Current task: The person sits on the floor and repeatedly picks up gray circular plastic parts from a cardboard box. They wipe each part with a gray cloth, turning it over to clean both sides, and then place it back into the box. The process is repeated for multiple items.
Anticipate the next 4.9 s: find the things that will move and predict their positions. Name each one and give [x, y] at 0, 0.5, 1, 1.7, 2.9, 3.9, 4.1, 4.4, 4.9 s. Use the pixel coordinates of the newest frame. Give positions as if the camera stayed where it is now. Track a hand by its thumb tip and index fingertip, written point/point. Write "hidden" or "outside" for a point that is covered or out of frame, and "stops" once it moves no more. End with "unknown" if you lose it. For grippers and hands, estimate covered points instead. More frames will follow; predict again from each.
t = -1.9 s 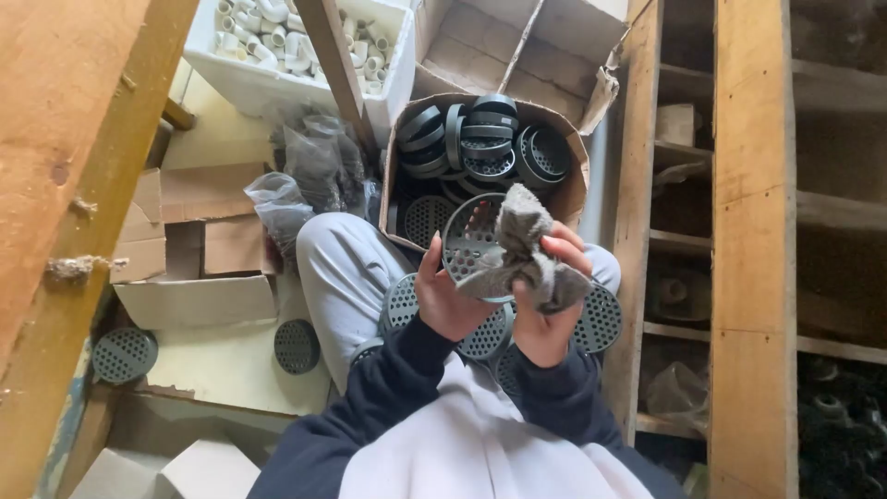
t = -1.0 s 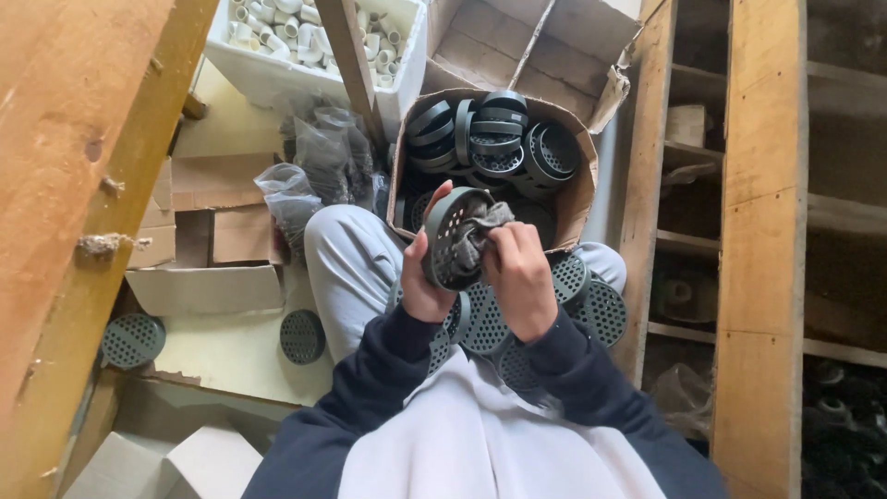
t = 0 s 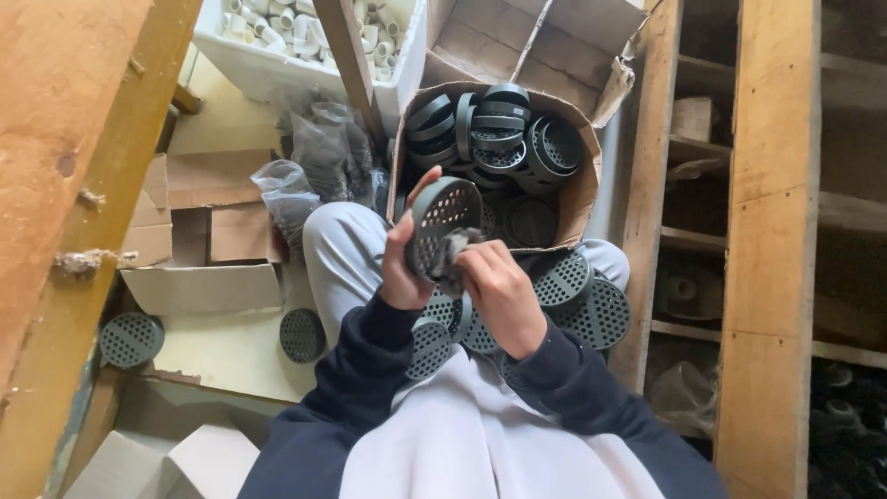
gray cloth: [456, 255] [435, 278] [476, 299] [467, 275] [480, 208] [495, 230] [483, 240] [530, 205] [527, 246]
gray perforated round plastic cap: [445, 230] [441, 244] [394, 288] [362, 284] [376, 291] stops
gray perforated round plastic cap: hidden hidden hidden hidden [440, 177] [467, 215] [480, 212] [488, 218] [477, 215]
left hand: [404, 217]/[432, 170] [396, 223]/[432, 181] [444, 328]/[399, 245] [387, 241]/[389, 207] [442, 158]/[441, 150] [444, 224]/[452, 191] [444, 221]/[425, 197] [512, 231]/[513, 193] [424, 212]/[422, 181]
right hand: [465, 266]/[458, 263] [455, 274]/[441, 294] [455, 275]/[447, 288] [474, 239]/[466, 237] [481, 168]/[486, 165] [507, 207]/[500, 212] [509, 214]/[496, 210] [513, 204]/[511, 187] [526, 227]/[549, 218]

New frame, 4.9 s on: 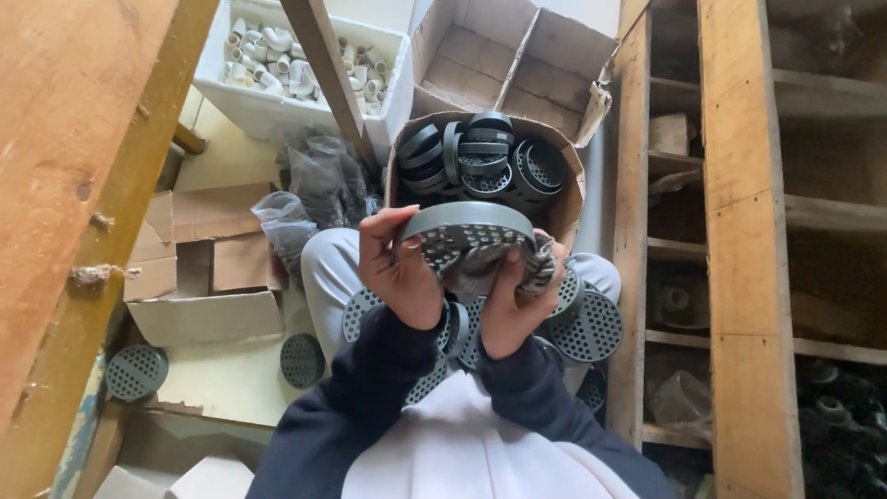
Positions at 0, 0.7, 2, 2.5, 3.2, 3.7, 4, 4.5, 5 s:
gray cloth: [516, 266] [468, 289] [463, 219] [473, 228] [489, 290] [479, 268] [425, 243] [416, 279] [434, 262]
gray perforated round plastic cap: [464, 238] [423, 246] [442, 257] [462, 272] [460, 257] [444, 257] stops
left hand: [410, 238]/[409, 209] [398, 229]/[379, 175] [411, 256]/[422, 188] [450, 281]/[455, 317] [400, 260]/[419, 248] [399, 229]/[441, 195] [393, 232]/[437, 197] [382, 237]/[426, 190] [393, 235]/[434, 192]
right hand: [513, 247]/[535, 238] [455, 319]/[448, 259] [456, 288]/[464, 226] [504, 227]/[458, 221] [532, 242]/[494, 234] [508, 264]/[494, 223] [433, 273]/[421, 235] [435, 296]/[416, 282] [447, 301]/[437, 287]

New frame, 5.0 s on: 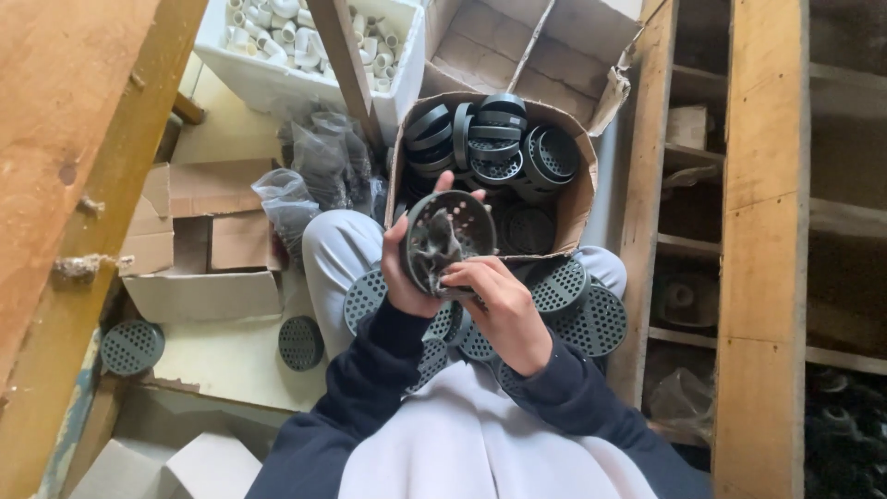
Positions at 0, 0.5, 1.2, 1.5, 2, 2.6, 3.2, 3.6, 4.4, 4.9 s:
gray cloth: [442, 249] [434, 266] [479, 256] [466, 266] [490, 278] [475, 255] [462, 261] [495, 240] [481, 265] [451, 336]
gray perforated round plastic cap: [449, 243] [449, 246] [455, 251] [478, 275] [451, 243] [481, 226] [479, 225] [454, 226] [433, 260] [412, 345]
left hand: [401, 220]/[444, 176] [403, 224]/[450, 178] [423, 229]/[466, 182] [451, 242]/[509, 211] [405, 205]/[455, 201] [448, 236]/[460, 240] [432, 253]/[443, 228] [414, 262]/[420, 225] [376, 257]/[400, 228] [358, 334]/[375, 304]
right hand: [453, 291]/[445, 276] [446, 299]/[437, 279] [484, 280]/[477, 263] [461, 264]/[456, 253] [464, 299]/[481, 260] [462, 270]/[460, 249] [451, 265]/[441, 236] [489, 232]/[494, 198] [479, 252]/[473, 234] [442, 334]/[445, 327]

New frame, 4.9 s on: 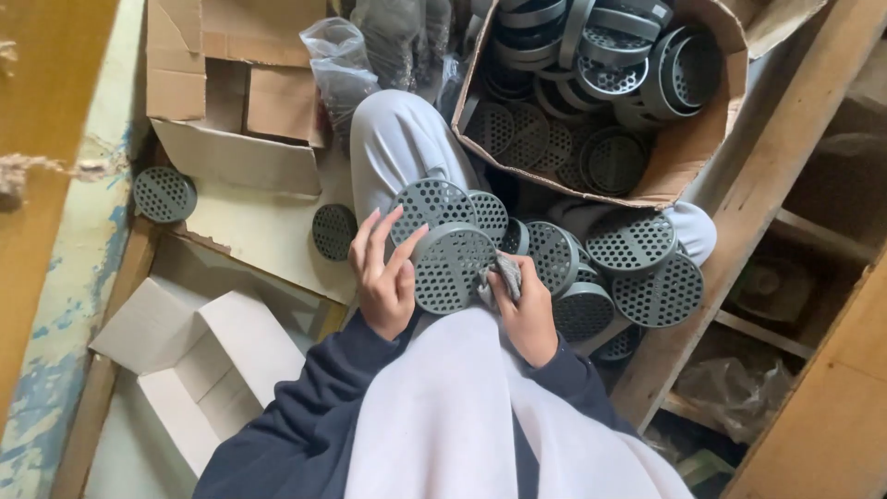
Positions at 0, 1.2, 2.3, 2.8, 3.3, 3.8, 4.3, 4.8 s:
gray cloth: [502, 277] [561, 142] [710, 143] [672, 167] [606, 242] [647, 232] [671, 240] [759, 249]
gray perforated round plastic cap: [452, 269] [476, 288] stops
gray perforated round plastic cap: hidden hidden [591, 110] [620, 232] [602, 240] [623, 216] [628, 209] [633, 211]
left hand: [404, 261]/[428, 228] [542, 142]/[536, 148] [588, 129]/[579, 116] [593, 272]/[593, 267] [592, 253]/[579, 239] [579, 264]/[563, 237] [587, 302]/[645, 164] [575, 194]/[565, 184]
right hand: [492, 273]/[497, 266] [554, 135]/[559, 128] [757, 162]/[743, 114] [728, 162]/[665, 155] [622, 243]/[612, 206] [692, 228]/[674, 179] [634, 246]/[678, 199] [756, 295]/[741, 211]

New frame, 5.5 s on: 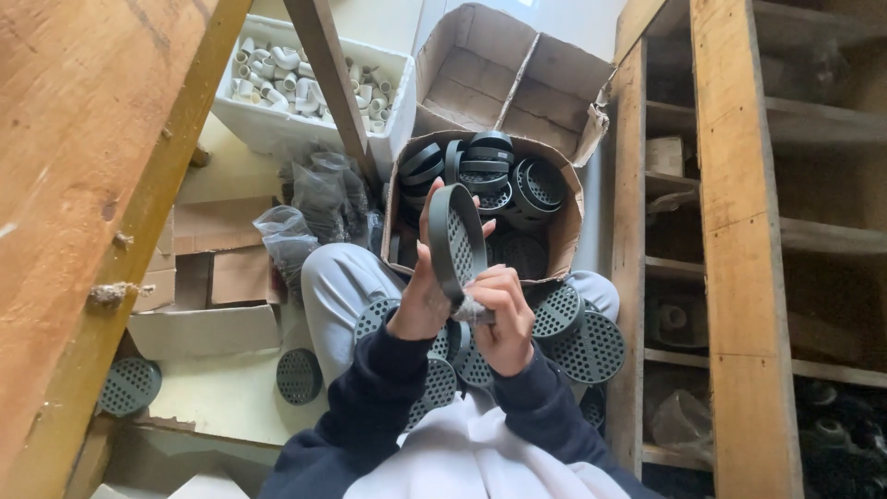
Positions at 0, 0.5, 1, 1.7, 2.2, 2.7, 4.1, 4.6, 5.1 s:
gray cloth: [474, 305] [466, 263] [446, 258] [463, 267] [470, 250] [490, 238] [470, 245] [474, 229] [436, 249]
gray perforated round plastic cap: [457, 247] [454, 259] [462, 271] [457, 273] [467, 290] [468, 285] [456, 258] [463, 265] [463, 255]
left hand: [418, 250]/[434, 186] [402, 247]/[435, 200] [403, 260]/[445, 214] [410, 261]/[438, 219] [424, 277]/[456, 238] [424, 277]/[461, 229] [455, 275]/[476, 285] [431, 262]/[472, 269] [407, 265]/[450, 259]
right hand: [464, 301]/[463, 290] [469, 287]/[480, 255] [436, 280]/[419, 275] [446, 299]/[433, 310] [453, 267]/[441, 276] [487, 265]/[474, 267] [471, 268]/[466, 231] [475, 254]/[474, 227] [445, 262]/[441, 237]

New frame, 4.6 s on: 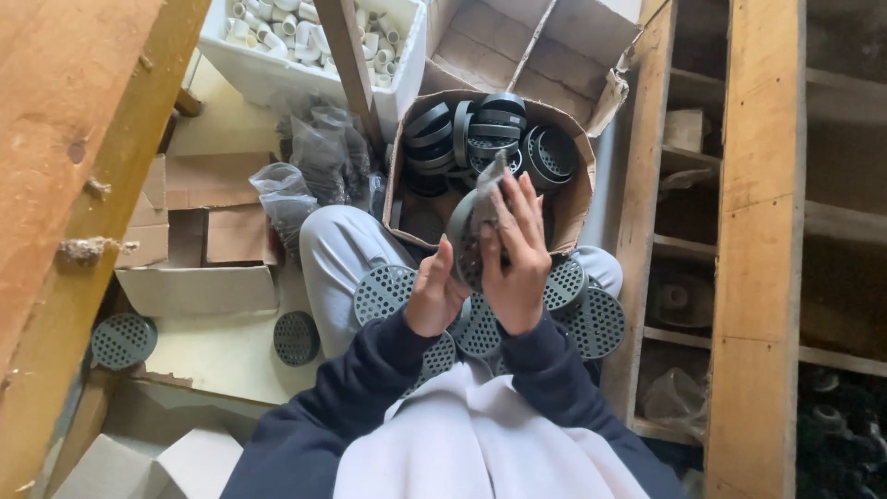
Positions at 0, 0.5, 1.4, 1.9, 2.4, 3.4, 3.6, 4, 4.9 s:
gray cloth: [486, 201] [444, 220] [493, 214] [534, 344] [584, 321] [517, 241] [499, 267] [471, 208] [523, 252]
gray perforated round plastic cap: [471, 238] [472, 228] [439, 231] [491, 331] [492, 356] stops
small gray perforated round plastic cap: [493, 158] [493, 158] [493, 158] [493, 158] [493, 158] [507, 183] [487, 202] [478, 233] [499, 283]
left hand: [437, 233]/[481, 243] [412, 235]/[458, 231] [374, 249]/[428, 223] [461, 330]/[463, 302] [463, 313]/[461, 293] [488, 187]/[469, 164] [479, 199]/[474, 163] [476, 244]/[481, 240] [470, 275]/[502, 270]
right hand: [485, 228]/[486, 198] [454, 235]/[451, 208] [498, 246]/[489, 226] [520, 354]/[527, 357] [583, 303]/[592, 323] [512, 217]/[513, 212] [500, 245]/[497, 230] [490, 242]/[483, 202] [527, 273]/[532, 245]

